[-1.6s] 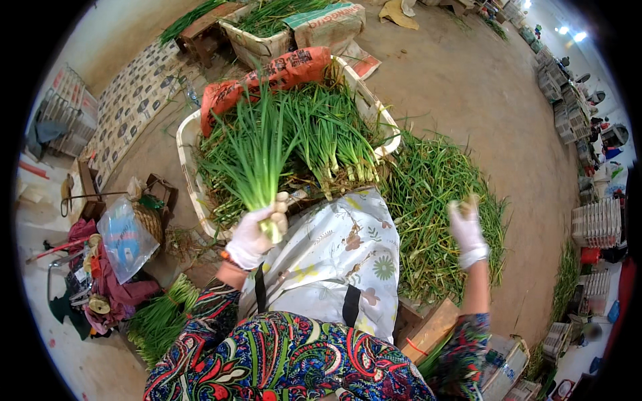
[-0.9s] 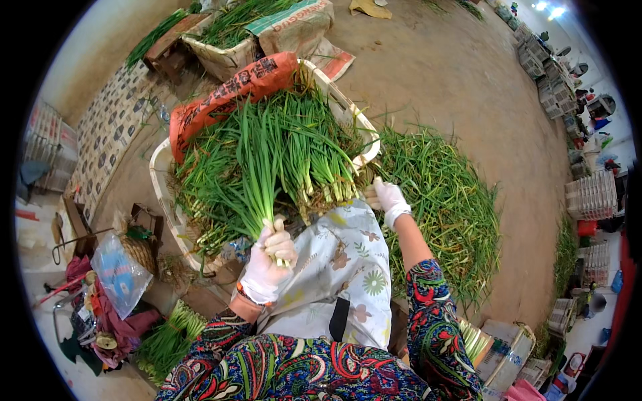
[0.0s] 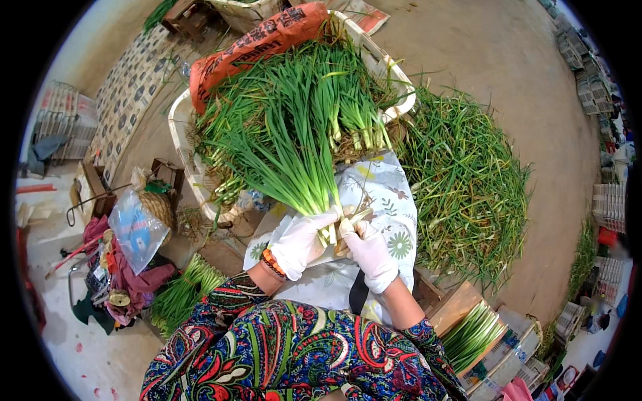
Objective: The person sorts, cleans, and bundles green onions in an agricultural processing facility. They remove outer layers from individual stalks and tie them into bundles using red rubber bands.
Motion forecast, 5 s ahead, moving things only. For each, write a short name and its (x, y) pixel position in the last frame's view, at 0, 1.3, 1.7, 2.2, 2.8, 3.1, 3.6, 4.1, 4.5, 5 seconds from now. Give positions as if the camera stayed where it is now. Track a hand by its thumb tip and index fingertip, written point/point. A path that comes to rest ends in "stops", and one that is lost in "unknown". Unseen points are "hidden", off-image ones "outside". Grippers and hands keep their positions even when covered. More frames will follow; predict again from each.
bunch of green onions: (299, 170) (258, 161) (281, 135) (324, 138) (334, 139) (336, 145) (342, 153) (349, 149) (357, 119) (359, 213)
left hand: (335, 212)/(345, 205) (293, 246)/(300, 231) (299, 237)/(306, 221) (330, 242)/(338, 227) (339, 242)/(348, 226) (336, 243)/(346, 226) (329, 255)/(342, 229) (332, 249)/(342, 229) (312, 190)/(314, 175) (254, 191)/(295, 173)
right hand: (345, 227)/(343, 234) (329, 144)/(329, 145) (486, 168)/(488, 150) (376, 142)/(375, 137) (364, 154)/(373, 170) (411, 154)/(404, 182) (472, 89)/(451, 89) (409, 135)/(396, 165) (438, 195)/(398, 193) (397, 226)/(388, 218)

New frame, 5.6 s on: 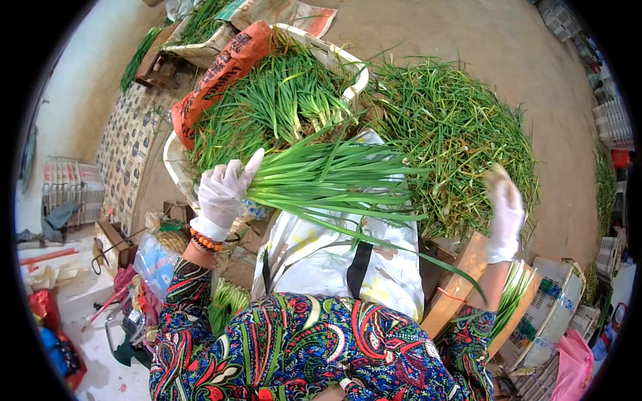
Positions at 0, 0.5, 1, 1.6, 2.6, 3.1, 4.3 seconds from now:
bunch of green onions: (321, 180) (346, 170) (302, 207) (494, 270) (491, 323) (490, 322) (480, 324)
red rubber band: (451, 295) (451, 295) (451, 295) (451, 295) (451, 295) (511, 322) (501, 312)
stack of cleaned green onions: (510, 299) (510, 299) (510, 299) (510, 299) (504, 333) (504, 327) (489, 325)
left hand: (230, 178)/(259, 150) (258, 211)/(271, 196) (237, 251)/(248, 220) (371, 107)/(364, 118) (485, 307)/(500, 323) (489, 298)/(505, 311) (489, 302)/(503, 308)
right hand: (497, 182)/(494, 170) (257, 216)/(235, 189) (303, 215)/(294, 161) (486, 314)/(505, 296) (462, 325)/(487, 323) (510, 326)/(520, 324) (503, 314)/(501, 316)

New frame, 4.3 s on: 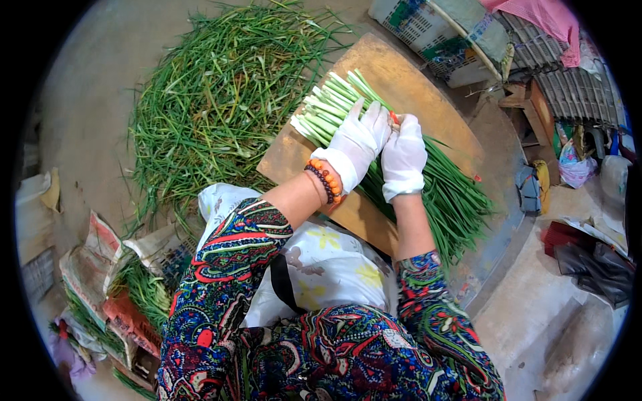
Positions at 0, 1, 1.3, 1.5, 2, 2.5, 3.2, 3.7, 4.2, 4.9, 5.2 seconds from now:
bunch of green onions: (396, 160) (391, 157) (382, 167) (375, 181) (381, 173) (378, 176) (389, 168) (381, 168) (377, 165) (387, 163) (381, 171)
red rubber band: (394, 119) (388, 103) (368, 113) (357, 125) (364, 123) (367, 122) (379, 127) (375, 127) (369, 128) (385, 128) (377, 131)
stack of cleaned green onions: (396, 160) (392, 157) (383, 168) (376, 181) (382, 174) (378, 177) (390, 169) (382, 169) (377, 166) (387, 164) (382, 173)
left hand: (370, 140)/(387, 116) (331, 181)/(347, 181) (322, 194)/(344, 190) (322, 221)/(339, 215) (331, 217)/(328, 213) (352, 208)/(352, 200) (382, 155)/(371, 150) (373, 148)/(362, 147) (369, 147)/(362, 149) (388, 173)/(379, 166) (381, 172)/(371, 167)
right hand: (395, 121)/(398, 123) (396, 112)/(399, 113) (381, 125)/(389, 129) (370, 139)/(375, 140) (371, 137)/(373, 131) (372, 135)/(369, 129) (387, 135)/(382, 129) (383, 138)/(380, 132) (380, 141)/(376, 134) (397, 144)/(395, 143) (391, 146)/(388, 148)

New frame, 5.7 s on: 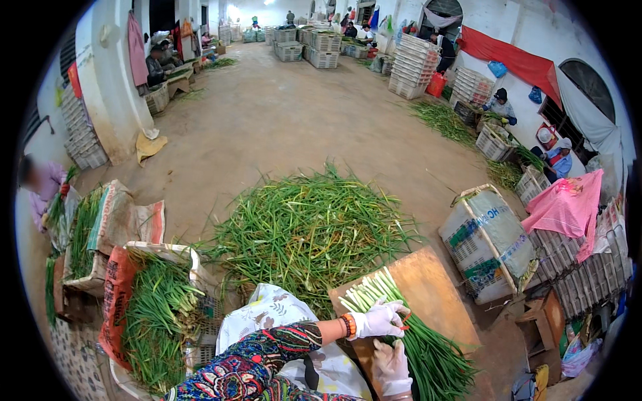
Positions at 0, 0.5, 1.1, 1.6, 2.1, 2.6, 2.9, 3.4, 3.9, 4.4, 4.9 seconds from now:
bunch of green onions: (411, 336) (407, 344) (437, 341) (481, 254) (417, 320) (419, 321) (419, 322) (415, 321) (419, 313) (421, 311) (411, 312)
red rubber band: (405, 327) hidden hidden hidden (410, 320) (411, 322) (409, 318) (410, 312) (411, 312) (404, 317) (398, 321)
stack of cleaned green onions: (411, 336) (407, 344) (437, 341) (481, 254) (417, 320) (419, 321) (419, 322) (415, 321) (419, 313) (421, 311) (411, 312)
left hand: (398, 335)/(397, 333) (406, 350)/(405, 341) (436, 332)/(434, 315) (429, 267)/(435, 266) (384, 252)/(382, 261) (393, 339)/(406, 300) (386, 334)/(401, 295) (404, 300)/(401, 300) (406, 317)/(404, 297) (404, 315)/(414, 285) (397, 327)/(404, 291)
right hand: (401, 338)/(390, 343) (373, 339)/(366, 334) (386, 350)/(385, 342) (426, 322)/(430, 315) (407, 341)/(401, 351) (422, 332)/(413, 337) (434, 314)/(423, 325) (434, 304)/(424, 315) (424, 297)/(418, 310) (426, 304)/(418, 318) (397, 335)/(394, 347)

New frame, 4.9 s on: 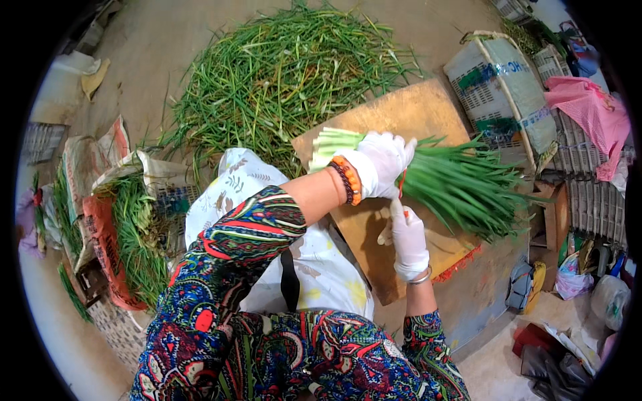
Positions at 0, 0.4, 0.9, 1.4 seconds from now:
bunch of green onions: (421, 172) (424, 202) (245, 130) (117, 210)
red rubber band: (402, 183) (414, 197) (255, 173) (132, 213)
stack of cleaned green onions: (421, 172) (424, 202) (245, 130) (117, 210)
left hand: (401, 195)/(411, 140) (402, 182)/(388, 172) (194, 135)/(229, 118) (104, 241)/(104, 218)
right hand: (401, 205)/(396, 221) (416, 212)/(408, 202) (279, 163)/(279, 146) (154, 201)/(139, 197)

